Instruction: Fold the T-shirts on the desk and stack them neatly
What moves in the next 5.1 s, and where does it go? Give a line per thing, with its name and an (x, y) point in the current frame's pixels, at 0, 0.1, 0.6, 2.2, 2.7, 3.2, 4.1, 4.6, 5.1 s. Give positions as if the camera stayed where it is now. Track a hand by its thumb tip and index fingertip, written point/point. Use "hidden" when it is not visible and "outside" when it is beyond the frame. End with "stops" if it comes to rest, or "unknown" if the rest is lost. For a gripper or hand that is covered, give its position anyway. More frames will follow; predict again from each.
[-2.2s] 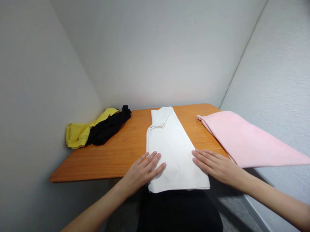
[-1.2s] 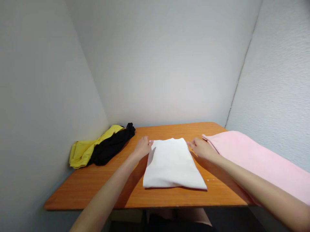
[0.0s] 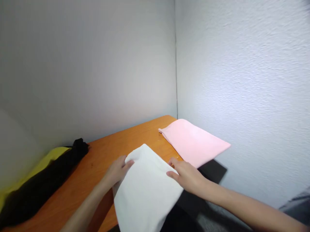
white T-shirt: (145, 187) (152, 180) (198, 133) (173, 141) stops
black T-shirt with heart print: (44, 184) (44, 184) (44, 184) (44, 184) (87, 173) (116, 194) (108, 205) outside (128, 210)
left hand: (133, 160)/(127, 165) (136, 153)/(131, 157) (178, 114)/(172, 111) (116, 162)/(112, 151) (96, 182)/(93, 175) (75, 209)/(83, 200) outside outside outside
right hand: (169, 171)/(170, 168) (175, 161)/(175, 159) (216, 128)/(217, 130) unknown

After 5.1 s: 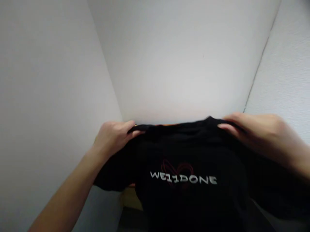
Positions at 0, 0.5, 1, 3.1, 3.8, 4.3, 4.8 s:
black T-shirt with heart print: (186, 180) (173, 165) (173, 158) (171, 158) (163, 161) (164, 172) (167, 171)
left hand: (142, 131)/(132, 131) (154, 144)/(152, 139) unknown
right hand: (237, 108)/(227, 118) (184, 141)/(185, 136) (183, 134)/(185, 130) (204, 141)/(205, 142) unknown

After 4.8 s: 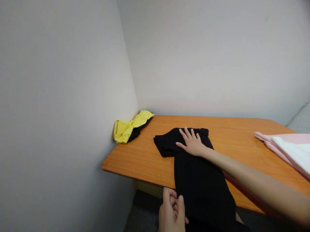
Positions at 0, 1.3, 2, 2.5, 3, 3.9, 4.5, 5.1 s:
black T-shirt with heart print: (200, 173) (191, 163) (196, 159) (194, 166) (194, 167) (208, 179) (208, 179) (203, 159)
left hand: (181, 193)/(178, 199) (160, 133)/(159, 135) (190, 130)/(189, 132) (198, 148)/(197, 141) (197, 148)/(197, 141) (176, 196)/(193, 176) (189, 198)/(196, 188) (186, 155)/(180, 159)
right hand: (177, 142)/(180, 130) (175, 151)/(180, 132) (164, 187)/(163, 166) (200, 124)/(202, 125) (202, 125)/(202, 124) (251, 212)/(227, 188) (256, 213)/(235, 199) (224, 160)/(229, 167)

